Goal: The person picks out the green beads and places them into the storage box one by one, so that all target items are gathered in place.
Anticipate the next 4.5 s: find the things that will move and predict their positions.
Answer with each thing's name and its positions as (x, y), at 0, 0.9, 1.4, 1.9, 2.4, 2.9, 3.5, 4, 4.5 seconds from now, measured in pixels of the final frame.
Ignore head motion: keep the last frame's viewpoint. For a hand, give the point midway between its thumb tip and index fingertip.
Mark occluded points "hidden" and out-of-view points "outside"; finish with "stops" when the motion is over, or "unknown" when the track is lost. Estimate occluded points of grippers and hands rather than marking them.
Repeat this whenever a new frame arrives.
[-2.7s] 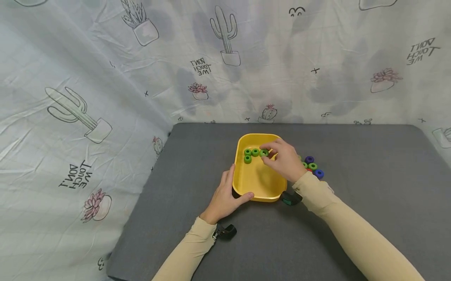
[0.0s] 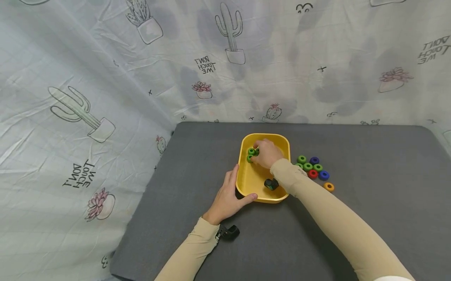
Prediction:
right hand: (251, 154) (252, 152) (261, 143) (275, 145) (299, 147) (315, 151) (317, 164) stops

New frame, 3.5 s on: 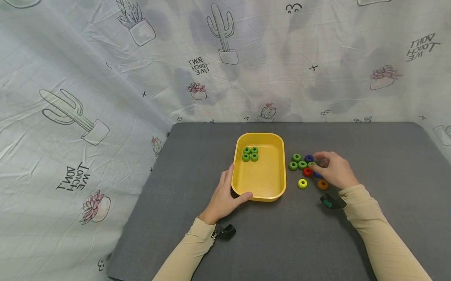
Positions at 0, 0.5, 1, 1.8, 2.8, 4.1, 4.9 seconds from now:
green bead: (311, 165) (311, 165) (312, 165) (313, 160) (288, 157) (250, 149) (246, 157)
right hand: (311, 163) (311, 165) (310, 165) (310, 160) (286, 158) (248, 151) (243, 160)

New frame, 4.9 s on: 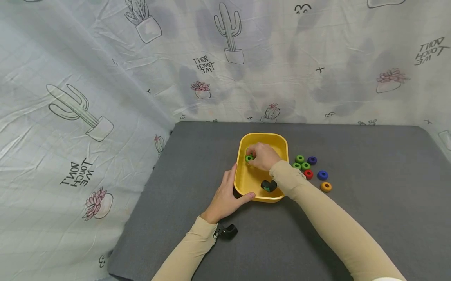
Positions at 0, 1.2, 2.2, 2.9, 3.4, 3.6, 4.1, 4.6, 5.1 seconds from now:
right hand: (246, 161) (246, 160) (246, 161) (256, 149) (286, 147) (296, 150) (303, 158) (302, 163) (302, 166)

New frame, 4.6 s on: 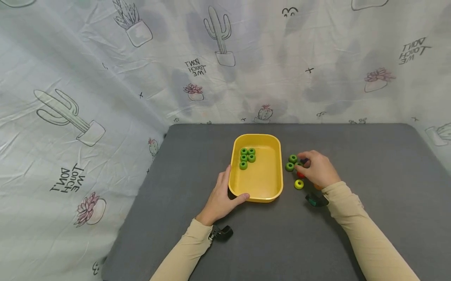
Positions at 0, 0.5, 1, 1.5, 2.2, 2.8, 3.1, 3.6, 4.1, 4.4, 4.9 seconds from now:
green bead: (298, 165) (298, 165) (298, 165) (298, 164) (297, 157) (286, 157) (276, 151) (259, 148) (252, 154) (251, 160) (250, 164)
right hand: (295, 163) (295, 166) (295, 166) (296, 163) (295, 158) (283, 158) (273, 153) (256, 149) (250, 156) (248, 161) (248, 164)

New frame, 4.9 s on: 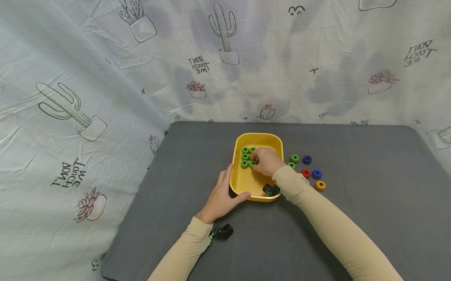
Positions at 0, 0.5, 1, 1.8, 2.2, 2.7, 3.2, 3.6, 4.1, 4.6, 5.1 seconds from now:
right hand: (250, 164) (250, 163) (257, 152) (291, 153) (290, 162) (287, 167) (286, 169) (287, 169) (289, 167) (289, 161) (288, 160)

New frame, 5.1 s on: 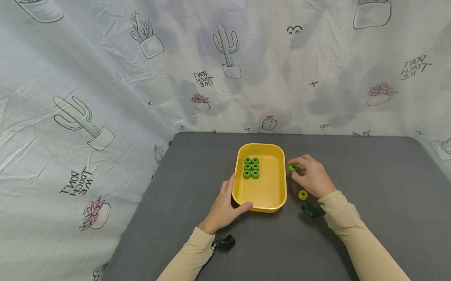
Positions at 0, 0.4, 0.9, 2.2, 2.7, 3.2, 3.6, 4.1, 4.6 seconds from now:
green bead: (292, 168) (290, 167) (278, 168) (250, 170) (248, 169) (246, 175) (246, 176) (246, 180) (246, 180)
right hand: (290, 169) (287, 169) (276, 171) (247, 173) (244, 171) (242, 178) (242, 179) (247, 171) (263, 157)

